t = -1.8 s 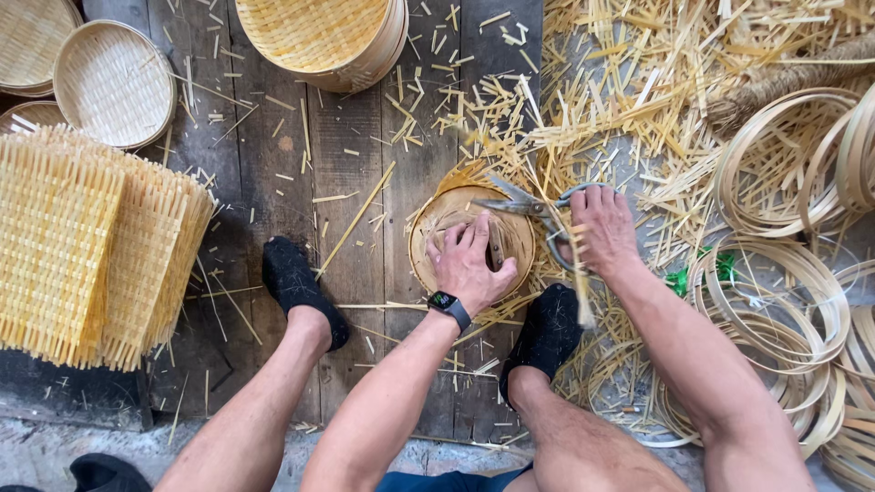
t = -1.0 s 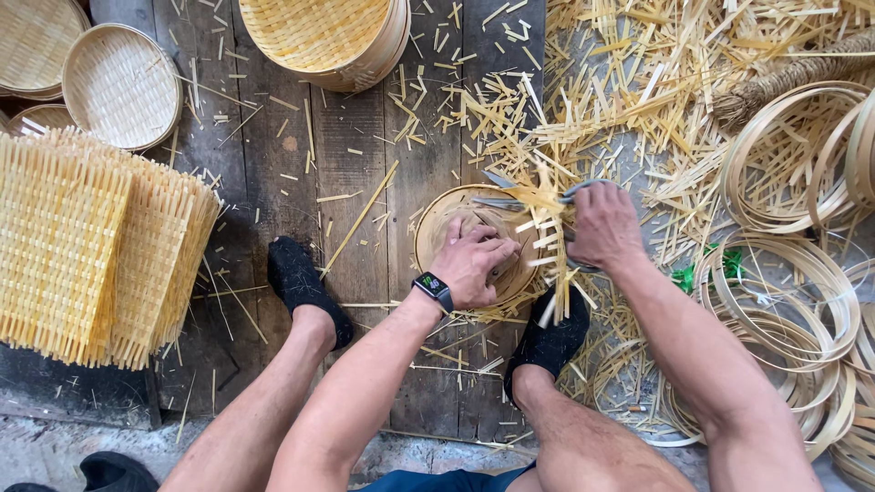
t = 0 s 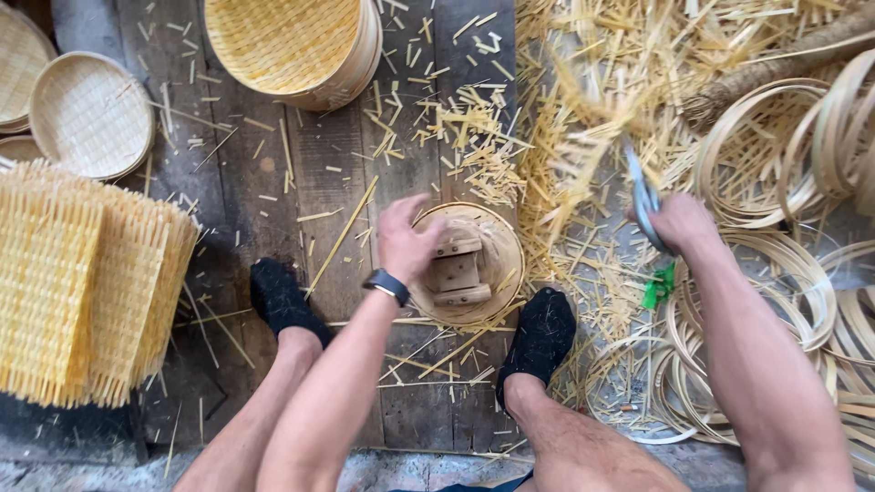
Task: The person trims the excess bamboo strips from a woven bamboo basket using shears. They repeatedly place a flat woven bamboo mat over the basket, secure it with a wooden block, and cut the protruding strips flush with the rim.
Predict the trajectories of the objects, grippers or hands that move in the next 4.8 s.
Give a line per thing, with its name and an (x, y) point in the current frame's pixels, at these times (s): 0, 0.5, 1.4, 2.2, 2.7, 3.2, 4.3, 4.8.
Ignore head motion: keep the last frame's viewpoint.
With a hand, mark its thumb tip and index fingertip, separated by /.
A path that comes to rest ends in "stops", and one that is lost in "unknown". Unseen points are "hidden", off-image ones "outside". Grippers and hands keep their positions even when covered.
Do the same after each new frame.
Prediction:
metal shears: (641, 194) (593, 237) (606, 165) stops
round wooden mold block: (462, 264) (457, 269) (482, 270) (477, 261) (480, 242) (510, 249) (594, 248) (602, 245)
round woven bamboo tray: (468, 208) (464, 212) (501, 215) (475, 201) (478, 182) (505, 223) (459, 180) (275, 9)
left hand: (446, 221)/(428, 199) (440, 224)/(432, 213) (489, 213)/(484, 205) (423, 247)/(418, 241) (452, 276)/(458, 277) (480, 259)/(472, 232) (451, 253)/(467, 235) (296, 83)/(303, 70)
right hand: (626, 215)/(662, 232) (598, 252)/(612, 253) (524, 244)/(533, 247) (541, 261)/(541, 258) (527, 273)/(524, 278) (493, 265)/(503, 239) (617, 265)/(601, 237) (633, 257)/(617, 236)

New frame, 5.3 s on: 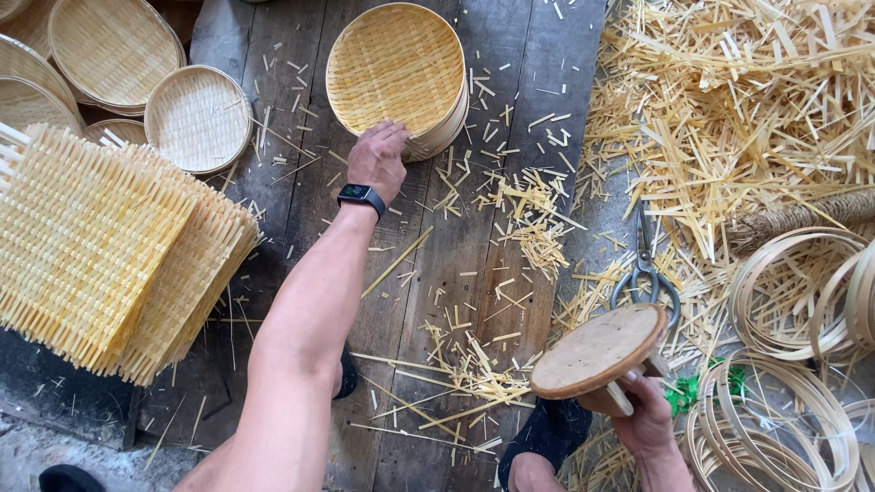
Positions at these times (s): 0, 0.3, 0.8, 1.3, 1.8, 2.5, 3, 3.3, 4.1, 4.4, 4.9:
round wooden mold block: (600, 354) (574, 349) (496, 295) (489, 289) (489, 289) hidden hidden hidden hidden hidden hidden
round woven bamboo tray: (395, 71) (397, 92) stops
woven bamboo mat: (85, 246) (85, 246) (85, 246) (62, 256) (128, 236) (494, 296) (501, 313) (508, 309) stops
bamboo hoop: hidden hidden hidden hidden hidden hidden hidden (784, 478) (609, 449) (546, 412) (519, 376)
left hand: (393, 143)/(409, 133) (427, 175)/(420, 138) (407, 275)/(386, 242) (71, 288)/(72, 280) (42, 262)/(44, 246) (435, 295)/(404, 265) (430, 299)/(418, 278) (402, 282)/(378, 258) (520, 360)/(549, 372) (464, 330)/(465, 356) (443, 288)/(456, 310)
right hand: (633, 375)/(617, 358) (605, 370)/(585, 353) (550, 327)/(538, 316) (547, 349)/(537, 346) (555, 347)/(544, 344) (548, 323)/(552, 312) (685, 392)/(715, 387) (766, 468)/(771, 460) unknown

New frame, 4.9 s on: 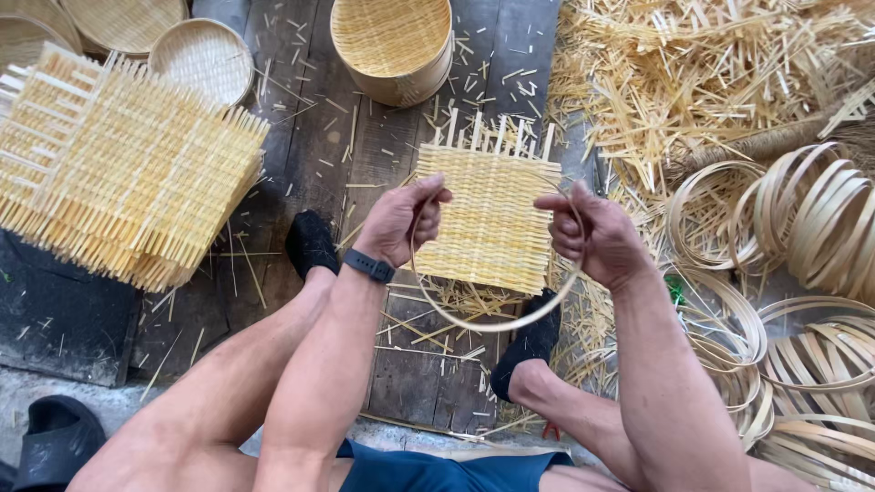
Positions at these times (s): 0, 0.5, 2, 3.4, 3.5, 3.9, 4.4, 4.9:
woven bamboo mat: (485, 216) (485, 216) (485, 216) (495, 200) (495, 198) (493, 209) (492, 203) (539, 179)
bamboo hoop: (498, 253) (492, 241) (486, 227) (492, 209) (492, 208) (490, 218) (489, 213) hidden
left hand: (429, 177)/(441, 198) (429, 168)/(417, 193) (429, 219)/(422, 213) (495, 150)/(491, 157) (494, 151)/(487, 161) (495, 153)/(483, 166) (485, 142)/(467, 170) (463, 244)/(473, 228)
right hand: (584, 189)/(547, 212) (573, 183)/(583, 216) (544, 230)/(549, 223) (517, 152)/(514, 152) (517, 157)/(513, 159) (534, 162)/(525, 194) (540, 159)/(534, 177) (621, 243)/(628, 245)

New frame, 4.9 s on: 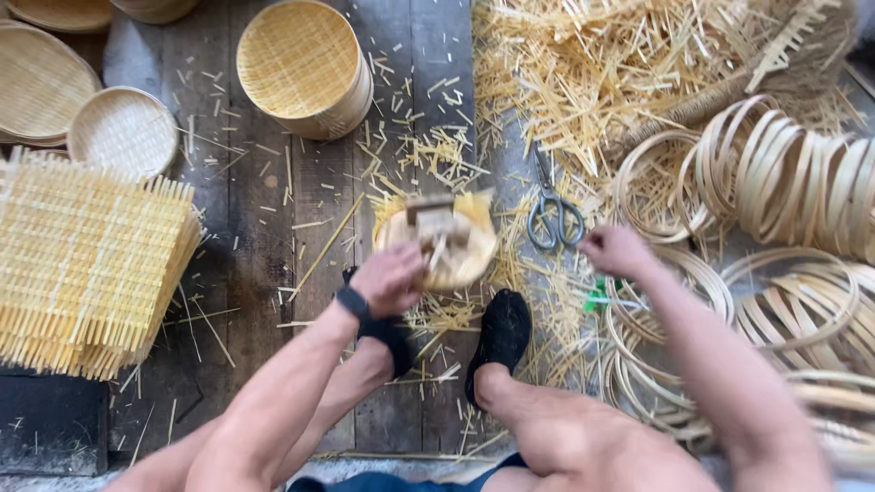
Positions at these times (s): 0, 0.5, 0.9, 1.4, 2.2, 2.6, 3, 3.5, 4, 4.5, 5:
metal shears: (551, 205) (555, 217) (537, 234) (521, 258) (510, 234) (511, 233) (507, 229) (501, 222) (490, 222) (503, 231) (502, 232)
round wooden mold block: (437, 242) (409, 241) (418, 244) (424, 245) (434, 249) (430, 249) (431, 251) (433, 249) (433, 256) stops
woven bamboo mat: (472, 208) (462, 226) (472, 242) (476, 254) (426, 202) (425, 204) (424, 205) (423, 204) (380, 247) (373, 237) (412, 203)
left hand: (415, 278)/(419, 263) (432, 260)/(400, 207) (440, 262)/(430, 211) (446, 265)/(421, 210) (459, 282)/(448, 225) (451, 272)/(413, 214) (445, 286)/(430, 218) (455, 280)/(435, 213) (437, 295)/(456, 233) (459, 257)/(402, 210) (455, 269)/(401, 222)
right hand: (580, 242)/(589, 242) (551, 254)/(571, 236) (516, 262)/(521, 270) (504, 267)/(526, 275) (524, 240)/(540, 240) (522, 240)/(537, 236) (519, 242)/(537, 233) (518, 243)/(536, 229) (523, 240)/(532, 224) (517, 260)/(538, 228) (522, 252)/(535, 236)

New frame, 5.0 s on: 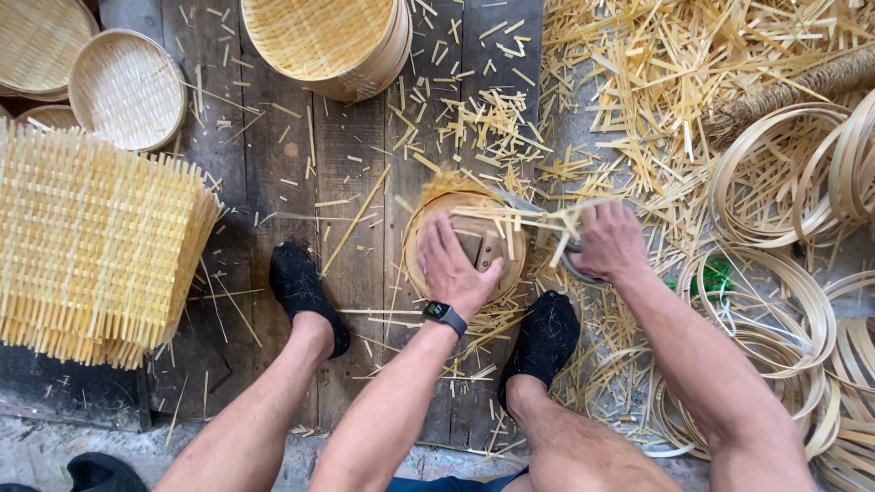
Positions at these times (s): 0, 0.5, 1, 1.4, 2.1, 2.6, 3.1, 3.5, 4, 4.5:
metal shears: (555, 223) (549, 227) (562, 231) (562, 228) (633, 204) stops
round wooden mold block: (468, 250) (470, 255) (467, 255) (468, 255) (478, 270) (473, 264) (474, 251) (477, 238) (506, 250) (617, 222)
woven bamboo mat: (451, 189) (484, 194) (461, 199) (461, 199) (504, 220) (475, 206) (471, 194) (478, 179) (489, 219) (443, 222)
left hand: (499, 265)/(439, 213) (485, 289)/(479, 212) (492, 289)/(496, 224) (477, 303)/(510, 246) (496, 211)/(485, 208) (427, 236)/(418, 243) (423, 260)/(426, 255) (445, 276)/(453, 277) (464, 248)/(458, 220) (402, 190)/(392, 190)
right hand: (575, 240)/(591, 223) (571, 237)/(591, 220) (576, 235)/(591, 224) (574, 233)/(591, 225) (530, 251)/(534, 253) (531, 268)/(533, 267) (534, 267)/(527, 267) (525, 269)/(525, 270) (492, 275)/(530, 232) (595, 242)/(665, 212)

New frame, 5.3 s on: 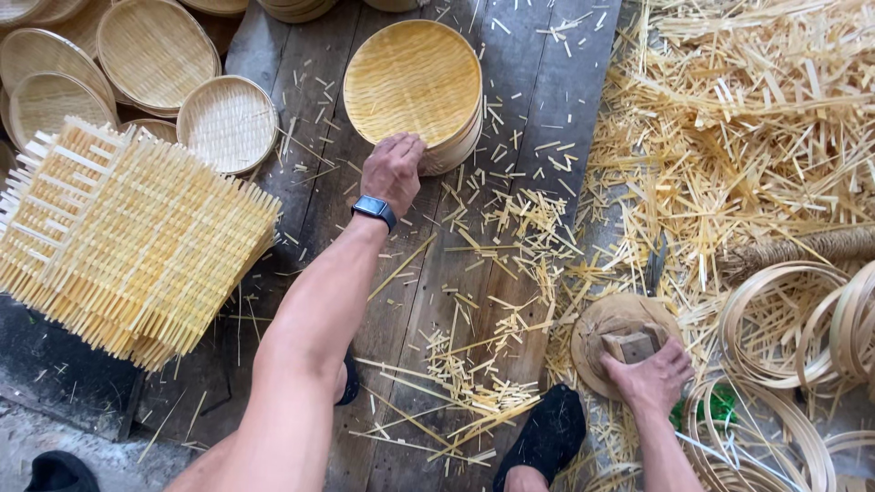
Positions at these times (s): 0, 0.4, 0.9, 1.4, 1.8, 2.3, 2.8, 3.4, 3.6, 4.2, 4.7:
round wooden mold block: (626, 346) (629, 352) (531, 317) (486, 311) (486, 311) hidden hidden hidden hidden hidden hidden
woven bamboo mat: (134, 235) (134, 235) (134, 235) (120, 254) (96, 205) (492, 309) (492, 312) (512, 338) stops
bamboo hoop: hidden hidden hidden hidden hidden hidden hidden (788, 372) (815, 455) outside (617, 394)
left hand: (412, 156)/(425, 146) (420, 158)/(426, 142) (478, 278)/(478, 265) (239, 296)/(169, 254) (185, 293)/(155, 264) (448, 323)/(429, 287) (430, 308)/(421, 286) (383, 270)/(347, 244) (382, 262)/(343, 237) (631, 386)/(650, 391) (525, 310)/(523, 333)
right hand: (604, 362)/(674, 343) (607, 364)/(679, 341) (602, 331)/(573, 311) (557, 356)/(546, 357) (559, 350)/(544, 351) (535, 334)/(540, 320) (597, 337)/(608, 331) (716, 413)/(729, 418) (779, 476)/(774, 469) outside/(835, 489) (810, 417)/(731, 428)

